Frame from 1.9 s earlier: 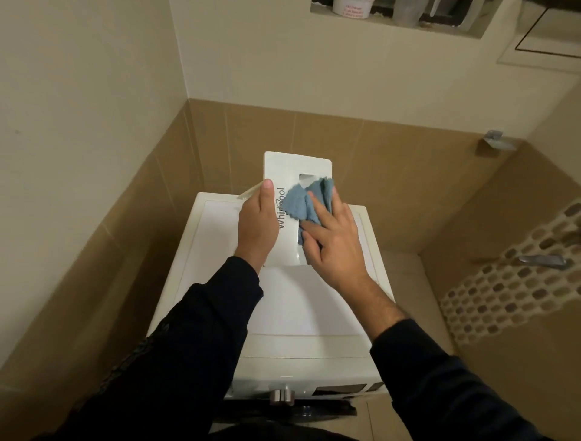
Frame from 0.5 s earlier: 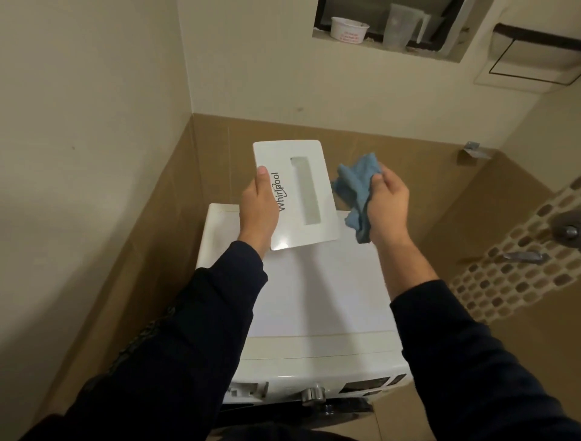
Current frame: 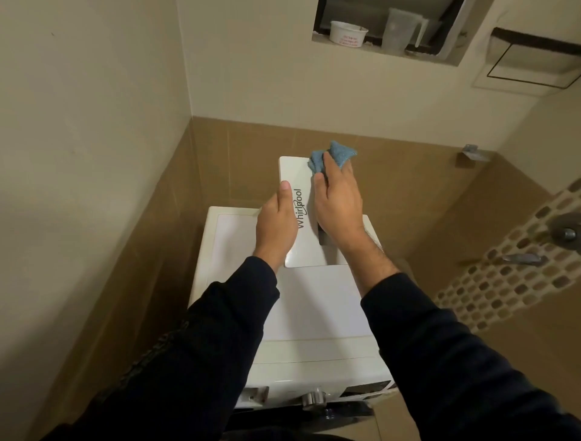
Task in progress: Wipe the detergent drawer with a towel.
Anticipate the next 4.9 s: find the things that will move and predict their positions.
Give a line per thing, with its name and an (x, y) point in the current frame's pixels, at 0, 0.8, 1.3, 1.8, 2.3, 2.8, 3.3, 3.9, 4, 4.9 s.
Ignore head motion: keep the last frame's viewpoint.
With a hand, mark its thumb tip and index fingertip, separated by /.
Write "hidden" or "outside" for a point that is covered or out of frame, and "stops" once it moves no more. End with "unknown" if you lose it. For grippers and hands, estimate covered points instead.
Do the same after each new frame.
white detergent drawer: (305, 209) (307, 202) (297, 211) (291, 201) (294, 205) (292, 198) (292, 194) (299, 187) (295, 188) (292, 233)
blue towel: (330, 158) (272, 204) (272, 252) (271, 268) (304, 171) (308, 163) (332, 219) (286, 236) (298, 240) (348, 239)
left hand: (284, 180)/(304, 187) (245, 170)/(285, 201) (277, 189)/(284, 194) (266, 180)/(276, 184) (279, 180)/(290, 181) (275, 170)/(285, 180) (266, 166)/(277, 178) (275, 161)/(285, 171) (272, 160)/(282, 172) (316, 217)/(316, 219)
right hand: (321, 170)/(322, 153) (280, 232)/(257, 215) (289, 277)/(262, 270) (293, 283)/(270, 283) (316, 207)/(303, 191) (310, 189)/(301, 168) (347, 245)/(330, 214) (297, 261)/(278, 233) (315, 258)/(295, 235) (323, 227)/(332, 222)

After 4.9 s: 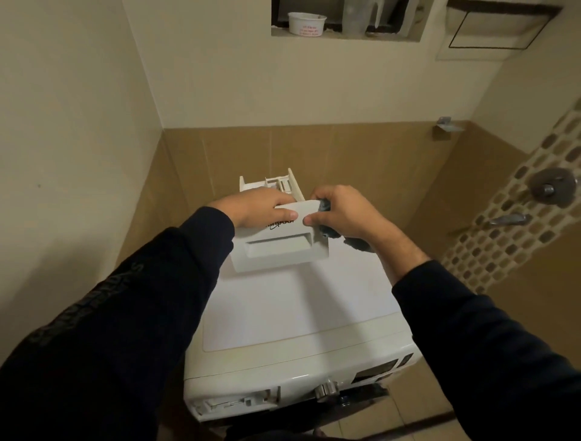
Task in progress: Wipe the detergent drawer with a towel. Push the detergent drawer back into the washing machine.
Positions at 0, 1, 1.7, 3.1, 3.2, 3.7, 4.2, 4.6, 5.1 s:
white detergent drawer: (277, 232) (271, 199) (270, 213) (229, 384) (220, 403) outside outside outside outside
blue towel: (332, 229) (303, 247) (271, 251) (322, 382) (314, 387) (299, 367) (289, 342) stops
left hand: (298, 212)/(299, 214) (275, 230)/(276, 237) (271, 244)/(275, 247) (243, 440)/(238, 438) outside outside outside outside outside
right hand: (306, 221)/(314, 215) (301, 251)/(303, 254) (274, 279)/(266, 244) (321, 405)/(324, 374) (310, 411)/(318, 382) (311, 384)/(300, 343) (282, 362)/(279, 341) (288, 378)/(277, 339) (289, 375)/(278, 340)

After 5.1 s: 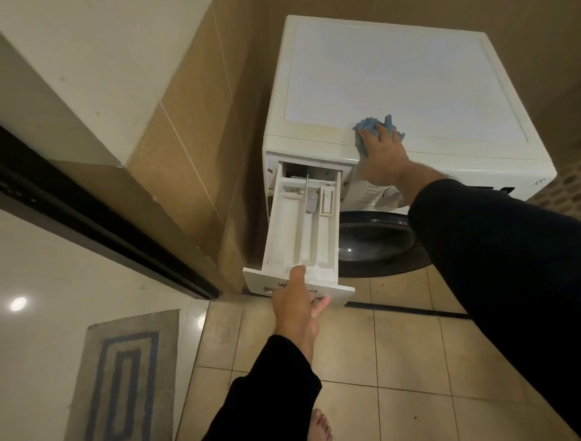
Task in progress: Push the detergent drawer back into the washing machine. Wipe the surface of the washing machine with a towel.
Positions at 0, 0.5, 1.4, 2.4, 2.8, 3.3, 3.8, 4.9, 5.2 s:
white detergent drawer: (301, 236) (308, 226) (309, 202) (311, 173) (305, 178) (306, 213) (307, 215) (305, 170) (320, 157)
left hand: (311, 268)/(303, 276) (318, 252)/(306, 262) (294, 208)/(306, 225) (301, 156)/(309, 177) (278, 165)/(303, 176) (281, 225)/(298, 227) (300, 235)/(300, 240) (309, 167)/(313, 177) (307, 167)/(313, 183)
right hand: (366, 164)/(362, 129) (365, 165)/(363, 129) (343, 143)/(360, 132) (341, 147)/(363, 131) (341, 148)/(363, 132) (343, 147)/(362, 132) (346, 145)/(364, 130) (340, 154)/(363, 130) (353, 157)/(362, 132)

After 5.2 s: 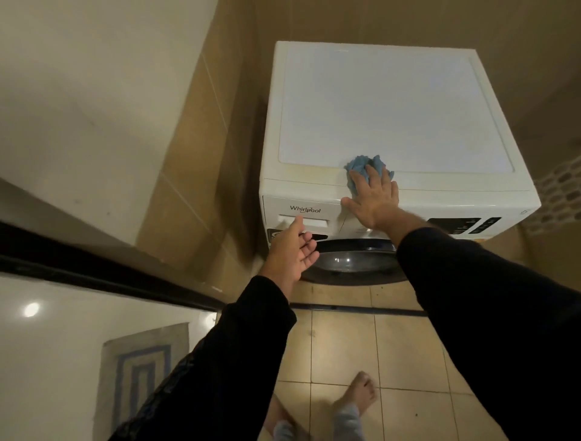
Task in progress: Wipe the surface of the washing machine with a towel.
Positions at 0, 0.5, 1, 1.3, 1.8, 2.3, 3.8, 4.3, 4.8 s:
blue towel: (368, 169) (387, 189) (392, 181) (375, 162) (418, 150) (414, 165) (318, 184) (306, 184) (305, 193)
left hand: (301, 216)/(308, 228) (344, 187)/(352, 203) (384, 168)/(378, 164) (359, 130)/(360, 135) (363, 121)/(380, 123) (402, 173)/(349, 177) (323, 224)/(314, 224) (318, 217)/(300, 219) (328, 235)/(303, 239)
right hand: (345, 198)/(354, 171) (402, 188)/(384, 173) (411, 175)/(389, 171) (391, 139)/(373, 154) (430, 107)/(428, 130) (413, 147)/(428, 128) (306, 202)/(280, 185) (299, 209)/(271, 196) (295, 209)/(271, 194)

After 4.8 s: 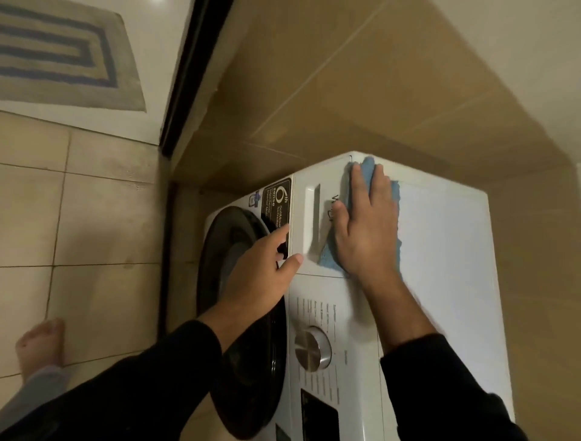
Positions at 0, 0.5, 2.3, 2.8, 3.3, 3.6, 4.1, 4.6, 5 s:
blue towel: (361, 214) (357, 222) hidden (335, 269) (341, 189) (322, 222) (344, 269) (356, 298) (356, 210)
left hand: (300, 252)/(289, 219) (295, 247)/(279, 217) (255, 232)/(259, 219) (262, 239)/(273, 228) (278, 232)/(288, 230) (249, 241)/(264, 239) (238, 271)/(253, 266) (283, 276)/(296, 274) (318, 257)/(313, 244)
right hand: (338, 200)/(356, 166) (330, 218)/(343, 182) unknown

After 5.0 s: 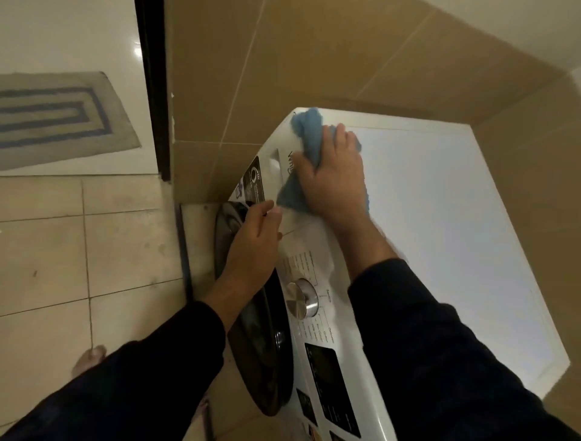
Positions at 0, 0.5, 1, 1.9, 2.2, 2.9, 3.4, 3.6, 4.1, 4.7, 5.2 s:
blue towel: (313, 159) (303, 123) (307, 120) (341, 258) (336, 239) (335, 287) (326, 265) (308, 289) (309, 291) (293, 288) (269, 229)
left hand: (277, 204)/(277, 199) (286, 175)/(281, 169) (257, 168)/(271, 173) (281, 233)/(295, 240) (287, 248)/(301, 250) (265, 280)/(278, 276) (218, 303)/(234, 297) (219, 300)/(236, 301) (182, 296)/(208, 291) (223, 278)/(243, 275) (235, 260)/(248, 256)
right hand: (297, 153)/(322, 131) (299, 107)/(322, 93) (307, 98)/(328, 85) (335, 253)/(357, 214) (331, 231)/(359, 207) (318, 295)/(350, 259) (300, 274)/(328, 237) (273, 299)/(285, 280) (279, 308)/(280, 270) (297, 307)/(293, 265) (259, 266)/(265, 226)

